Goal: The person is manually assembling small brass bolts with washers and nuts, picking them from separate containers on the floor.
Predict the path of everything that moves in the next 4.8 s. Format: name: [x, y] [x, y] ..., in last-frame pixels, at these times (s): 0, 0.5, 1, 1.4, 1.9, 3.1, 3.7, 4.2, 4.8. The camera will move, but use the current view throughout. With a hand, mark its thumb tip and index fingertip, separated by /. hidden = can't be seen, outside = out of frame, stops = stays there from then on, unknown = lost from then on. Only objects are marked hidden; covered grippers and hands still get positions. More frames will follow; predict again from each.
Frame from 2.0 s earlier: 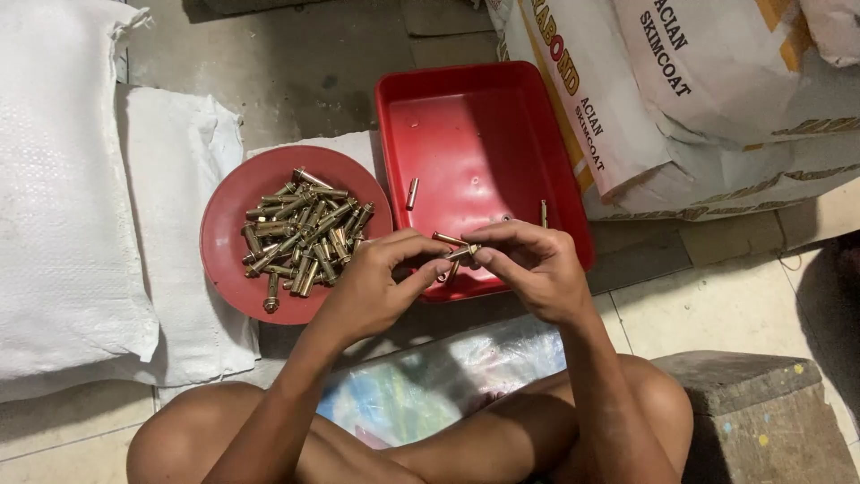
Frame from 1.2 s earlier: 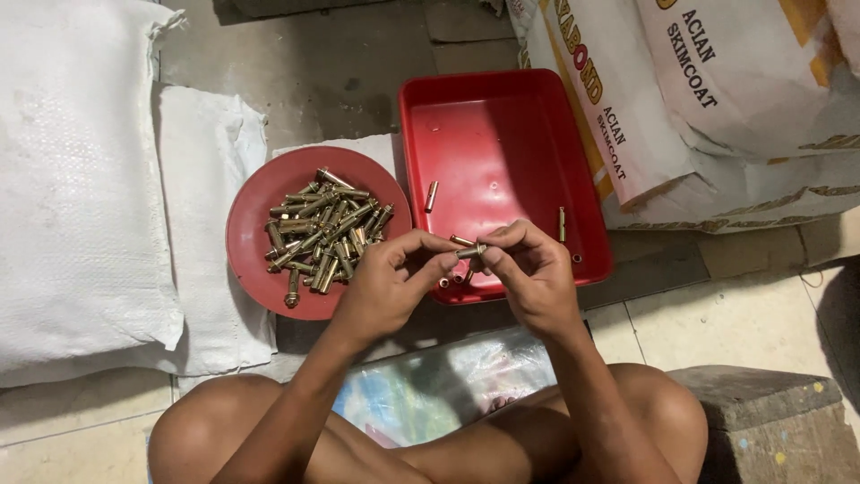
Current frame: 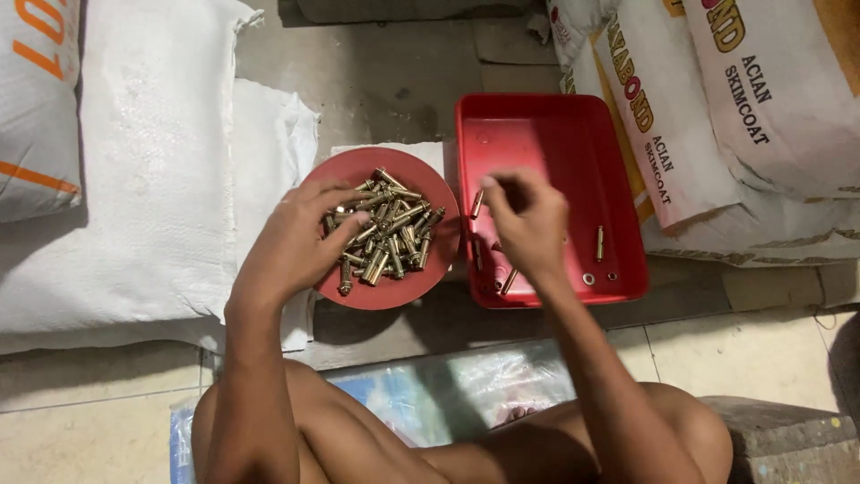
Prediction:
thin brass bolt: [504, 250] [504, 250] [515, 255] [517, 250] [549, 218] [562, 240] [558, 241] [597, 226] [580, 252]
brass anchor sleeve: [477, 253] [477, 253] [494, 248] [509, 243] [528, 238] [526, 252] [524, 251] [523, 257] [528, 261]
left hand: [364, 219]/[360, 198] [477, 277]/[488, 267] [471, 257]/[480, 240] [483, 264]/[496, 237] [518, 254]/[523, 218] [525, 259]/[533, 247] [529, 259]/[540, 255] [535, 263]/[537, 252] [531, 271]/[536, 250]
right hand: [487, 183]/[486, 179] [513, 273]/[513, 255] [520, 267]/[518, 259] [521, 259]/[522, 251] [563, 219]/[564, 200] [576, 234]/[584, 223] [563, 241]/[571, 226] [589, 237]/[606, 200] [569, 251]/[556, 250]

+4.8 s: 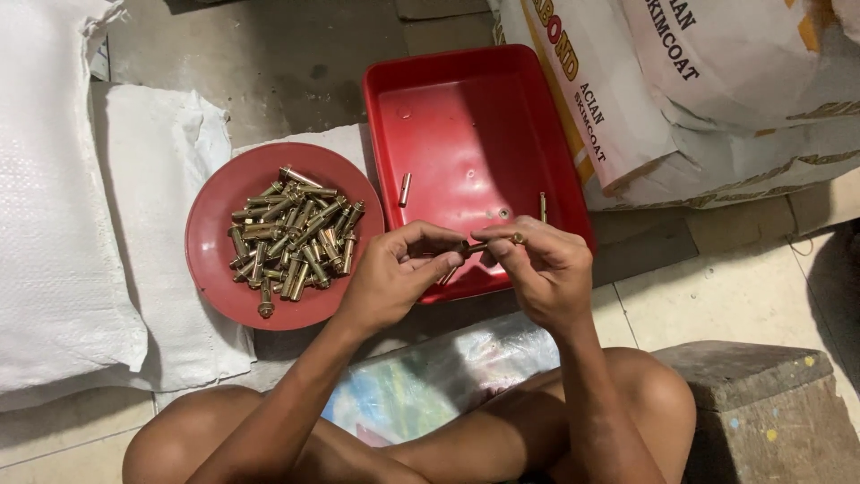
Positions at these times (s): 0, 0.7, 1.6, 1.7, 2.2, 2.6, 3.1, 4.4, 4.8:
brass anchor sleeve: [457, 250] [451, 237] [418, 224] [418, 224] [420, 222] [416, 223] [433, 236] [442, 233] [397, 202]
small brass washer: hidden hidden [533, 251] [534, 252] [518, 251] [516, 250] [465, 253] [455, 235] [413, 205]
left hand: [457, 262]/[463, 237] [444, 246]/[445, 217] [392, 208]/[390, 209] [393, 207]/[389, 209] [390, 209]/[389, 212] [391, 209]/[390, 215] [411, 221]/[404, 228] [427, 229]/[423, 237] [370, 200]/[365, 204]
right hand: [486, 240]/[475, 238] [457, 254]/[454, 231] [540, 263]/[539, 250] [540, 262]/[538, 250] [525, 263]/[522, 254] [521, 263]/[517, 248] [475, 263]/[477, 249] [459, 246]/[465, 228] [450, 254]/[450, 236]

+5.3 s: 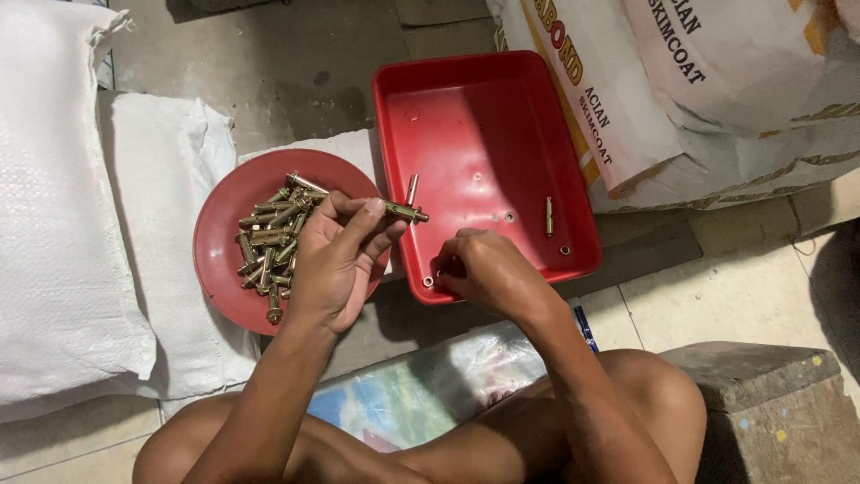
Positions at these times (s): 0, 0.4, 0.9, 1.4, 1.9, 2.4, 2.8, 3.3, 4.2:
brass anchor sleeve: [402, 211] [412, 219] [428, 223] [428, 222] [433, 227] [438, 231] [437, 232] [442, 231] [459, 237]
small brass washer: [417, 214] [429, 223] [447, 227] [447, 225] hidden hidden hidden hidden hidden
small brass nut: [441, 273] [454, 230] [456, 231] [457, 227] [460, 234] [462, 237] [461, 238] [466, 239] [486, 239]
left hand: [377, 205]/[363, 210] [388, 213]/[378, 218] [402, 219]/[391, 225] [403, 218]/[393, 226] [411, 224]/[397, 230] [416, 226]/[406, 231] [418, 226]/[408, 232] [422, 228]/[413, 232] [432, 236]/[436, 226]
right hand: [447, 283]/[447, 274] [456, 244]/[458, 226] [457, 236]/[462, 227] [461, 238]/[467, 212] [463, 241]/[464, 227] [479, 223]/[478, 253] [474, 230]/[471, 248] [466, 244]/[460, 234] [478, 251]/[480, 230]

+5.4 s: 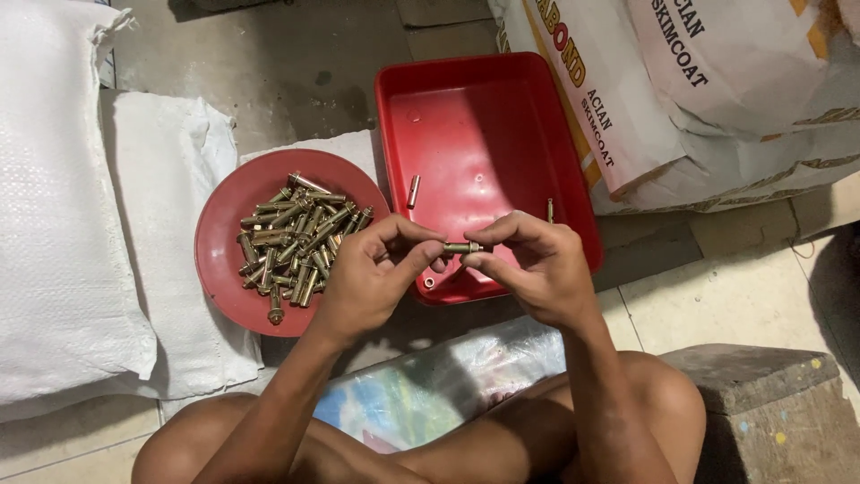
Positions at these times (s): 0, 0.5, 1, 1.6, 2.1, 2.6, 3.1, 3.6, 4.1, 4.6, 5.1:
brass anchor sleeve: [457, 249] [443, 252] [442, 252] [451, 248] [450, 254] [447, 239] [409, 230] hidden hidden hidden hidden
small brass nut: [480, 249] [470, 254] [472, 247] [473, 248] [478, 249] [473, 236] [432, 233] hidden hidden hidden hidden
brass sleeved anchor bolt: [550, 211] [550, 211] [550, 211] [550, 211] [550, 211] [550, 211] [550, 211] [550, 211] [542, 212] [534, 213] [527, 214]
thin brass bolt: [463, 268] [463, 268] [463, 268] [463, 268] [463, 268] [463, 268] [463, 268] [463, 268] [481, 264] [486, 257] [459, 249]
left hand: [443, 246]/[447, 240] [418, 237]/[443, 270] [440, 260]/[434, 256] [430, 247]/[438, 259] [442, 266]/[439, 252] [433, 252]/[435, 237] [389, 239]/[388, 223] [316, 202]/[302, 190] [472, 268]/[466, 243] [472, 261]/[471, 244] [471, 252]/[472, 226]
right hand: [470, 265]/[473, 246] [463, 271]/[468, 251] [465, 258]/[471, 252] [474, 256]/[478, 244] [477, 257]/[472, 236] [474, 239]/[471, 223] [470, 236]/[469, 210] [546, 220]/[553, 194] [530, 222]/[534, 195] [523, 232]/[511, 216] [526, 186]/[525, 169]

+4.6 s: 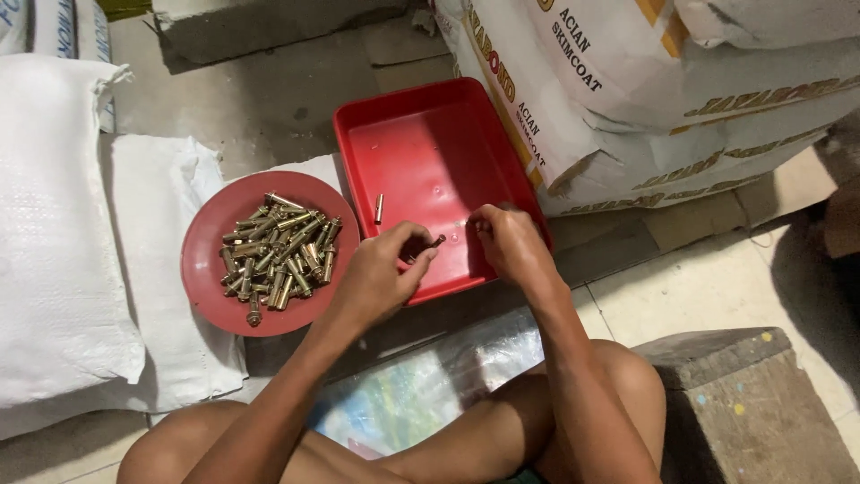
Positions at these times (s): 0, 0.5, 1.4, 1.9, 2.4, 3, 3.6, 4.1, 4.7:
brass sleeved anchor bolt: [471, 208] [464, 208] [434, 218] [430, 242] [417, 239] [414, 217] [401, 222] [382, 203] [353, 193]
thin brass bolt: [430, 247] [411, 241] [403, 245] hidden hidden hidden [439, 265] stops
left hand: [429, 258]/[428, 243] [423, 247]/[424, 225] [426, 238]/[428, 226] [425, 245]/[436, 247] [419, 235]/[434, 248] [419, 238]/[424, 267] [403, 245]/[402, 241] [392, 231]/[387, 231] [363, 216]/[362, 223]
right hand: [482, 234]/[471, 221] [472, 190]/[473, 176] [461, 222]/[461, 214] [455, 254]/[437, 226] [424, 278]/[429, 262] [431, 252]/[441, 241] [537, 244]/[546, 218] [529, 228]/[534, 221] [412, 291]/[409, 276]

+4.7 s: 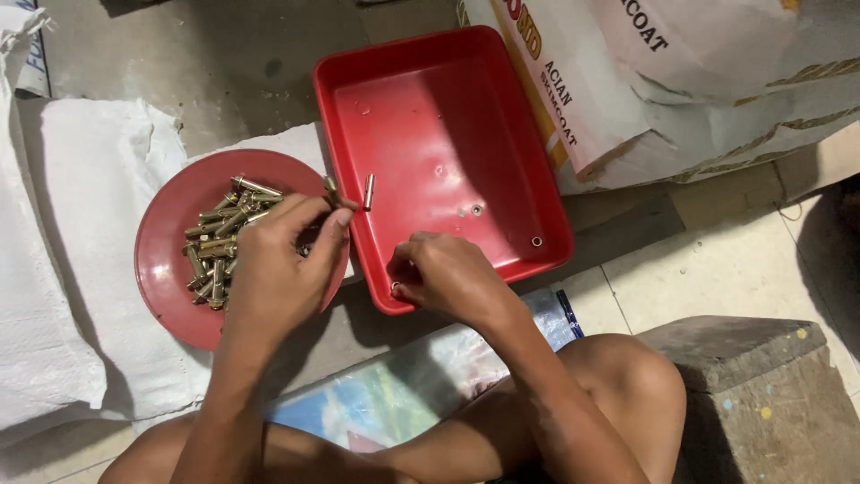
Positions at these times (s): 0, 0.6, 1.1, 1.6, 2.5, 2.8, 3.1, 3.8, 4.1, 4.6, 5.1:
brass sleeved anchor bolt: [332, 194] [382, 222] [417, 238] [423, 239] [433, 246] [430, 239] [407, 219] [425, 246] [407, 282] [415, 286] [422, 289]
small brass nut: [396, 288] [451, 211] [437, 231] [442, 236] [451, 242] [446, 231] [400, 194] [414, 213] [391, 259] [401, 259] [409, 262]
left hand: [347, 214]/[345, 220] [372, 244]/[377, 227] [398, 257]/[406, 238] [404, 258]/[412, 240] [406, 263]/[419, 249] [411, 262]/[421, 246] [413, 247]/[434, 255] [379, 250]/[393, 265] [394, 254]/[403, 254] [393, 256]/[406, 261] [385, 249]/[415, 234]
right hand: [407, 291]/[402, 271] [461, 224]/[458, 208] [447, 236]/[443, 226] [450, 238]/[454, 228] [456, 252]/[459, 229] [475, 211]/[473, 257] [419, 263]/[408, 223] [421, 282]/[405, 261] [413, 314]/[392, 305] [425, 324]/[406, 314] [433, 326]/[413, 316]

